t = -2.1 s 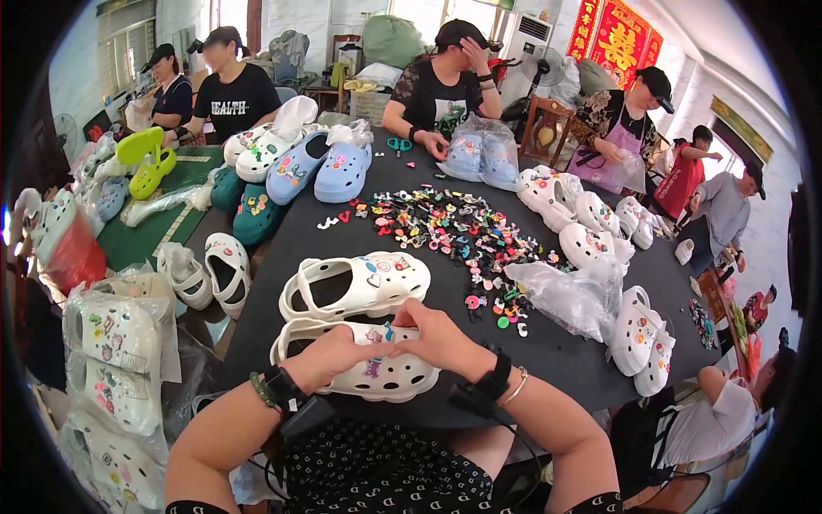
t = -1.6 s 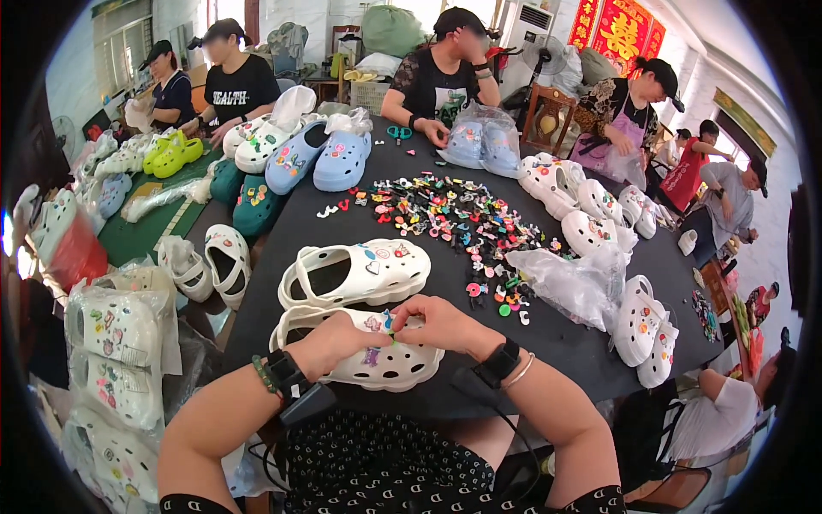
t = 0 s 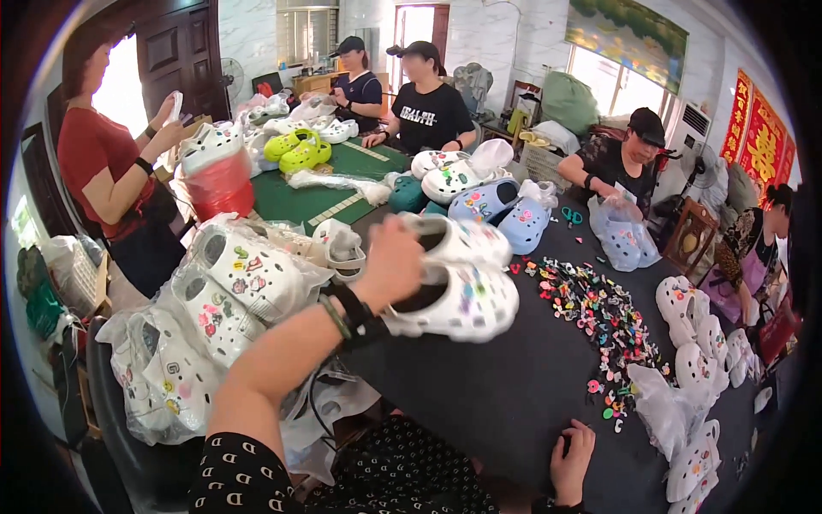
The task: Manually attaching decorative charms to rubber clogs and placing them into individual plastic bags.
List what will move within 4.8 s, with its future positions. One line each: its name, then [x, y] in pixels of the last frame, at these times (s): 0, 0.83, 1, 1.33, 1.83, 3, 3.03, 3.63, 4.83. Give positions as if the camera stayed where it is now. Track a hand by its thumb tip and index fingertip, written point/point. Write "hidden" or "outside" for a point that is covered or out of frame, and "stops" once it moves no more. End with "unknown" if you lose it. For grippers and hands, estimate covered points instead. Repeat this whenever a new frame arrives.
pair of white clogs with charms: [450, 279] [361, 211] stops
pair of chunky white clogs with charms: [234, 293] [234, 293] [251, 290] [256, 299] [464, 279] [528, 370] [530, 371] [527, 374] [534, 377]
clear plastic slipper bag: [236, 293] [236, 293] [251, 294] [258, 301] [457, 283] [518, 379] [518, 380] [518, 386] [525, 390]
left hand: [418, 273]/[411, 263] [287, 198]/[263, 178] [237, 208]/[201, 199] [235, 219]/[217, 218] [394, 193]/[374, 215] [444, 374]/[440, 386] [445, 385]/[442, 396] [425, 413]/[421, 423] [420, 401]/[408, 414]
right hand: [563, 442]/[567, 436] [566, 437]/[570, 430] [565, 437]/[570, 428] [564, 439]/[569, 432] [559, 439]/[564, 433] [544, 472]/[538, 478] [555, 470]/[550, 476] [546, 465]/[567, 450] [504, 474]/[506, 463]

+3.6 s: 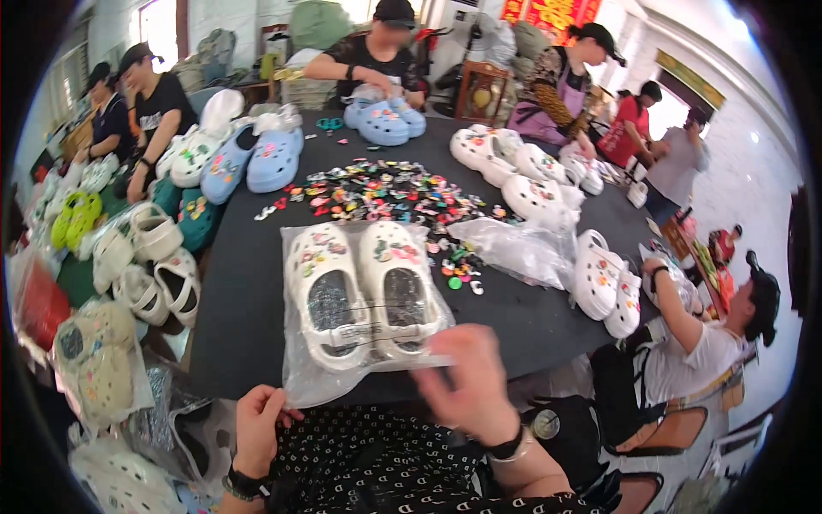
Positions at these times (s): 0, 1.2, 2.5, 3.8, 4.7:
pair of chunky white clogs with charms: [363, 292] [367, 290] [389, 290] [396, 283] [339, 314]
clear plastic slipper bag: [360, 308] [368, 307] [375, 303] [394, 296] [344, 317]
left hand: [284, 390]/[288, 401] [267, 384]/[267, 403] [374, 409]/[378, 398] [354, 353]/[371, 314] [301, 355]/[275, 301]
right hand: [421, 377]/[427, 354] [394, 404]/[384, 394] [433, 391]/[438, 382] [401, 395]/[405, 384] [416, 280]/[427, 273]

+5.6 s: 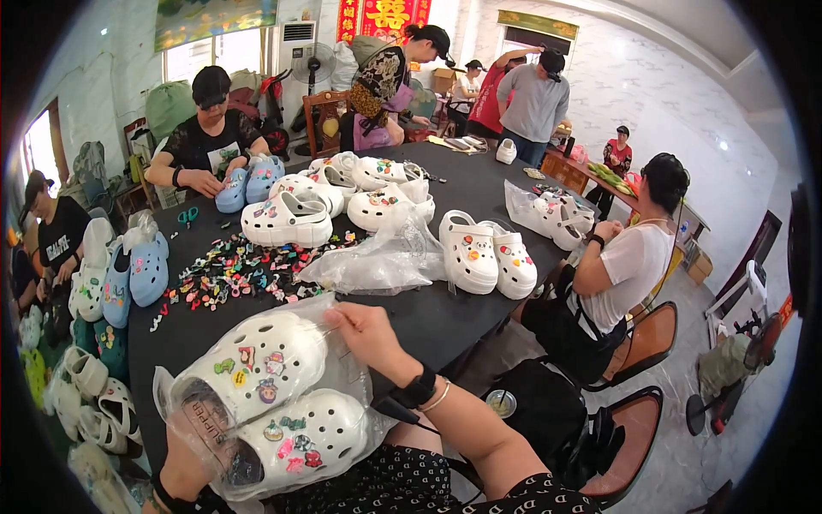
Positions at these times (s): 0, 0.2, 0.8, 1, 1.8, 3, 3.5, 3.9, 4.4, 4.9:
pair of chunky white clogs with charms: [272, 402] [279, 399] [243, 390] [257, 398] [231, 424] [187, 398] [187, 398] [187, 398] [187, 398] [215, 398]
clear plastic slipper bag: [276, 398] [281, 393] [265, 370] [292, 358] [412, 330] [368, 395] [257, 468] [289, 474] [222, 422] [173, 385]
red Spider-Man charm: [312, 459] [316, 456] [291, 430] [321, 446] [295, 446] [254, 418] stops
purple and orange charm: [267, 391] [263, 382] [219, 368] [246, 381] [215, 398] [209, 361] stops
left hand: [233, 441]/[228, 415] [230, 440]/[228, 415] [212, 435]/[202, 409] [228, 450]/[223, 433] [220, 456]/[205, 455] [251, 466]/[276, 434] [268, 470]/[264, 434] [257, 448]/[239, 399] [220, 434]/[190, 388] [165, 385]/[162, 372]
right hand: [328, 312]/[334, 321] [349, 299]/[356, 312] [358, 331]/[360, 338] [381, 320]/[377, 319] [478, 245]/[472, 252] [400, 411]/[397, 381] [300, 467]/[286, 433] [306, 450]/[281, 434] [264, 476]/[236, 449] [281, 426]/[262, 414]

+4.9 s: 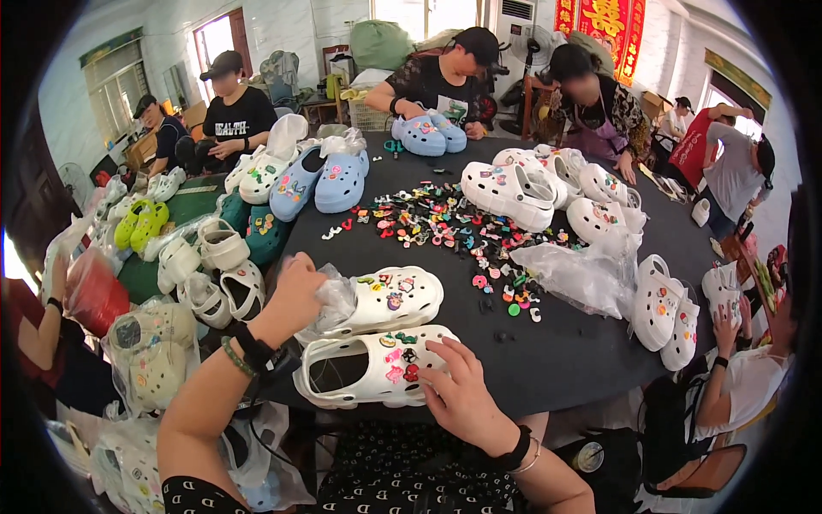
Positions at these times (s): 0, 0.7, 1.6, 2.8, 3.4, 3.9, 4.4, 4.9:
red Spider-Man charm: [412, 373] [412, 373] [412, 373] [411, 369] [414, 363] [418, 358] [420, 353] [474, 294]
left hand: [319, 297]/[323, 284] [334, 319]/[336, 310] [333, 294]/[330, 280] [398, 376]/[407, 364] [400, 373]/[407, 357] stops
right hand: [431, 390]/[423, 372] [422, 387]/[418, 369] [415, 396]/[427, 361] [410, 379]/[412, 362] [413, 358]/[416, 358] [421, 347]/[421, 351] [423, 345]/[421, 343] [478, 291]/[477, 294]

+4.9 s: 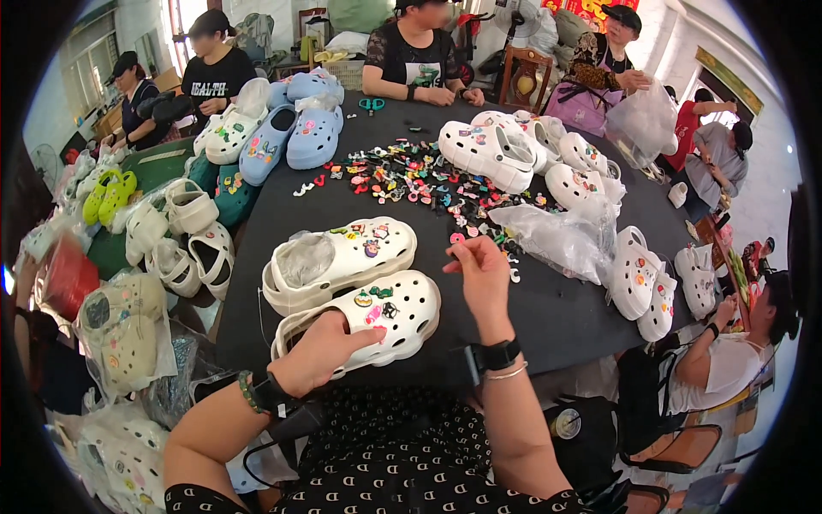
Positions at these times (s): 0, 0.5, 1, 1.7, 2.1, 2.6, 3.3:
purple and orange charm: [371, 248] [371, 248] [370, 244] [387, 202] hidden hidden hidden
left hand: [382, 331]/[384, 317] [354, 306]/[365, 315] [336, 275]/[310, 268] [342, 288]/[327, 274] [342, 284]/[325, 273] [339, 296]/[330, 285] [331, 304]/[320, 279]
right hand: [456, 247]/[455, 251] [436, 261]/[444, 245] [373, 271]/[367, 244] [386, 202]/[386, 209] [423, 211]/[425, 210] [401, 242]/[400, 217] [467, 307]/[467, 295]

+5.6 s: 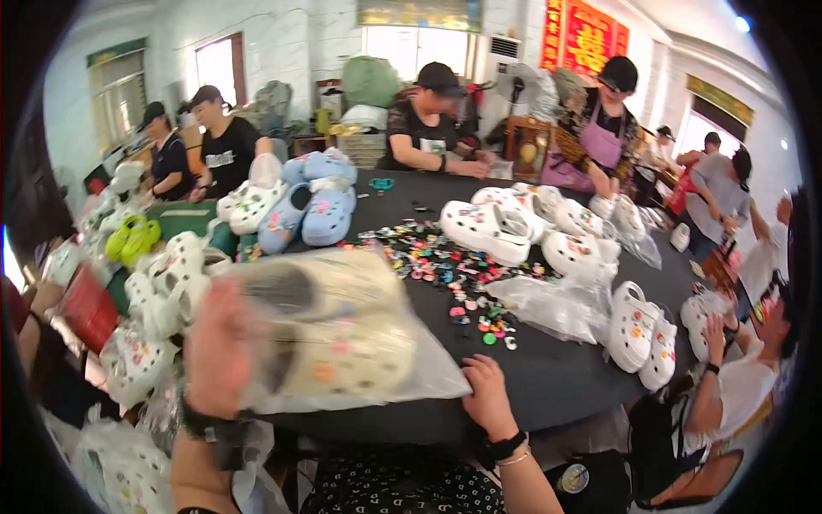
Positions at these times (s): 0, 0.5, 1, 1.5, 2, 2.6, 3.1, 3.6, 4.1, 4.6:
pair of beige clogs with charms: [327, 328] [373, 354] [374, 352] [384, 349] [385, 349] [393, 382] [398, 390] [410, 389] [395, 356] [362, 381]
clear plastic bag with barcode label: [340, 332] [366, 355] [362, 353] [370, 350] [372, 350] [384, 380] [403, 383] [409, 380] [442, 362] [541, 361]
left hand: [229, 317]/[214, 277] [270, 361]/[278, 359] [283, 370]/[305, 347] [349, 365]/[349, 326] [362, 361]/[363, 329] [357, 392]/[368, 381] [357, 407]/[371, 390] [358, 421]/[378, 402] [349, 382]/[359, 361] [331, 386]/[338, 370]
right hand: [458, 383]/[458, 373] [503, 359]/[496, 354] [480, 370]/[476, 368] [467, 360]/[466, 363] [470, 358]/[466, 362] [485, 357]/[486, 359] [530, 346]/[534, 358] [532, 340]/[532, 353] [549, 396]/[570, 330] [628, 365]/[634, 347]

